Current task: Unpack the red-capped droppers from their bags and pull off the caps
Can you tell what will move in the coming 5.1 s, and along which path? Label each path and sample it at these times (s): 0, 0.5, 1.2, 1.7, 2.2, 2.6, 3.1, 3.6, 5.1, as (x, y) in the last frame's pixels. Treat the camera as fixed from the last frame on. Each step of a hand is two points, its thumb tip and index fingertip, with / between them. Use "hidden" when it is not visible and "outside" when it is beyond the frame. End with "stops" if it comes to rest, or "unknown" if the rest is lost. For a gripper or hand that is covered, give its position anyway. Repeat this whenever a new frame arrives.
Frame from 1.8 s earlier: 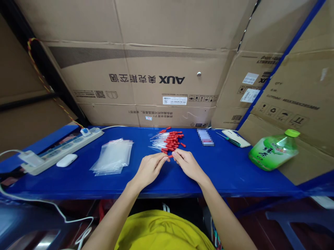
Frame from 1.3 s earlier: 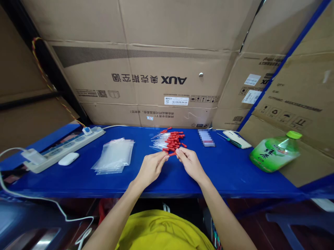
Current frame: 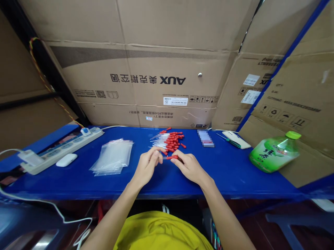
red dropper cap: (173, 158) (170, 160) (170, 160) (169, 163) (168, 162) (167, 161) (171, 157) stops
left hand: (159, 151)/(166, 153) (153, 147)/(161, 154) (164, 155)/(160, 167) (163, 155)/(154, 168) (161, 155)/(153, 168) (162, 154)/(154, 169) (155, 145)/(160, 156) (165, 154)/(162, 163) (167, 157)/(160, 168)
right hand: (172, 159)/(172, 162) (168, 161)/(169, 166) (169, 162)/(170, 166) (170, 163)/(172, 169) (170, 163)/(174, 170) (171, 162)/(174, 169) (171, 159)/(173, 164) (170, 160)/(171, 165) (173, 159)/(177, 166)

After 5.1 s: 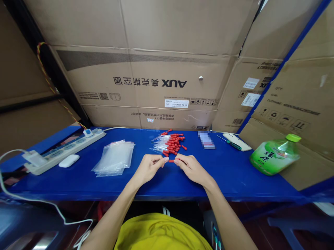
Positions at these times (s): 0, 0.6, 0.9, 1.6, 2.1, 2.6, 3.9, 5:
clear dropper tube: (167, 161) (167, 160) (168, 160) (169, 159) (170, 159) (165, 154) (155, 159) (148, 154)
red dropper cap: (172, 161) (173, 160) (174, 160) (175, 159) (176, 159) (173, 158) (160, 161) (186, 145)
left hand: (168, 159)/(161, 170) (168, 158)/(160, 169) (168, 157)/(160, 168) (169, 157)/(160, 168) (169, 158)/(163, 168) (153, 145)/(161, 152) (141, 145)/(143, 159) (118, 143)/(126, 156)
right hand: (174, 160)/(179, 168) (177, 158)/(181, 167) (178, 158)/(182, 166) (180, 157)/(184, 166) (179, 157)/(182, 165) (172, 161)/(173, 160) (163, 162)/(165, 172) (189, 147)/(186, 153)

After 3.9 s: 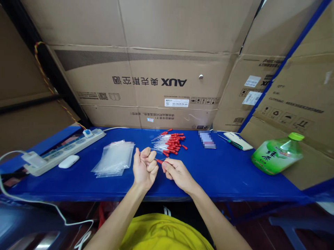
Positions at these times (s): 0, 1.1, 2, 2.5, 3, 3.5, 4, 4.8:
clear dropper tube: (156, 160) (148, 154) (167, 163) (169, 164) (167, 162) (165, 161) hidden hidden
red dropper cap: (161, 162) (187, 144) (184, 147) hidden hidden hidden hidden hidden
clear dropper tube: hidden hidden hidden hidden (160, 151) (159, 146) (158, 157) (159, 159)
red dropper cap: hidden hidden hidden hidden (167, 153) (169, 152) (167, 157) (166, 160)
left hand: (141, 145)/(143, 159) (118, 144)/(126, 157) (165, 155)/(164, 153) (166, 166)/(168, 165) (164, 163)/(166, 162) (148, 142)/(158, 143) (150, 146)/(151, 155) (147, 148)/(149, 157)
right hand: (163, 162)/(165, 173) (190, 147)/(187, 152) (184, 152)/(186, 148) (170, 153)/(167, 152) (170, 151)/(168, 149) (171, 154)/(172, 152) (167, 158)/(168, 159) (163, 160)/(163, 166)

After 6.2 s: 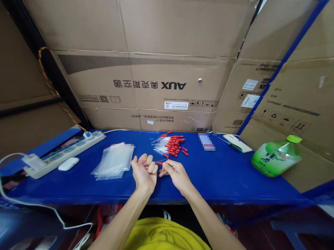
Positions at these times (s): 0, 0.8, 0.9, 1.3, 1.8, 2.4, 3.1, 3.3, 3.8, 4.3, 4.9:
clear dropper tube: (154, 162) (157, 161) (157, 162) (154, 160) (154, 161) (154, 162) (121, 156) (148, 158) (164, 169) (164, 164) (166, 165)
red dropper cap: (160, 164) (164, 163) (165, 163) (165, 162) (163, 164) (162, 164) (194, 148) (186, 147) (185, 149) hidden hidden
left hand: (140, 154)/(142, 165) (150, 153)/(148, 163) (150, 152)/(150, 162) (144, 151)/(148, 161) (143, 150)/(146, 162) (138, 152)/(144, 164) (102, 154)/(114, 166) (124, 145)/(130, 161) (157, 154)/(154, 163) (157, 156)/(153, 161) (154, 152)/(153, 154)
right hand: (162, 162)/(162, 171) (166, 160)/(167, 169) (166, 161)/(167, 169) (165, 161)/(165, 169) (167, 159)/(164, 174) (165, 162)/(167, 174) (191, 149)/(189, 159) (189, 150)/(187, 155) (184, 156)/(184, 151) (168, 167)/(167, 169) (174, 163)/(175, 162)

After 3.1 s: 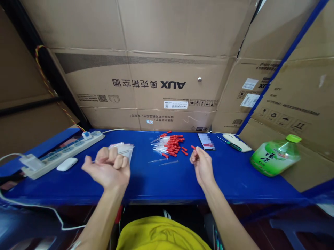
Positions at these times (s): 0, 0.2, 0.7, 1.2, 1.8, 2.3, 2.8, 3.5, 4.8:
clear dropper tube: (120, 156) (147, 157) (163, 168) (163, 163) (166, 164) hidden hidden hidden hidden
red dropper cap: (193, 147) (186, 146) (185, 148) hidden hidden hidden hidden hidden hidden
red-capped dropper: hidden hidden hidden hidden hidden hidden (164, 147) (163, 159) hidden
left hand: (100, 153)/(112, 165) (122, 144)/(129, 160) (156, 153)/(153, 162) (156, 155)/(152, 160) (153, 151)/(153, 153) (163, 158)/(162, 164) (168, 166)/(169, 168) (152, 147)/(156, 154) (127, 151)/(129, 163)
right hand: (190, 148)/(189, 158) (188, 148)/(187, 154) (184, 154)/(184, 150) (167, 166)/(166, 168) (174, 162)/(174, 160) (166, 153)/(168, 153) (172, 150)/(173, 152) (166, 159)/(169, 160) (173, 156)/(172, 165)

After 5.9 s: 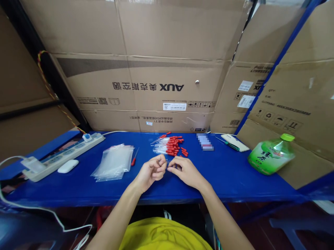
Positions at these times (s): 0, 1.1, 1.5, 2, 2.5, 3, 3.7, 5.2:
red-capped dropper: (135, 158) (139, 155) (140, 154) (148, 150) (168, 155) (169, 159) (163, 162) (162, 162)
left hand: (161, 169)/(161, 165) (142, 155)/(140, 153) (139, 158)/(139, 154) (152, 149)/(149, 152) (168, 156)/(164, 158) (155, 149)/(167, 151) (145, 151)/(147, 162) (143, 151)/(148, 163)
right hand: (168, 169)/(169, 170) (172, 166)/(173, 163) (172, 167)/(171, 164) (172, 165)/(173, 165) (177, 154)/(171, 162) (172, 156)/(171, 162) (167, 161)/(166, 171) (166, 162)/(163, 170)

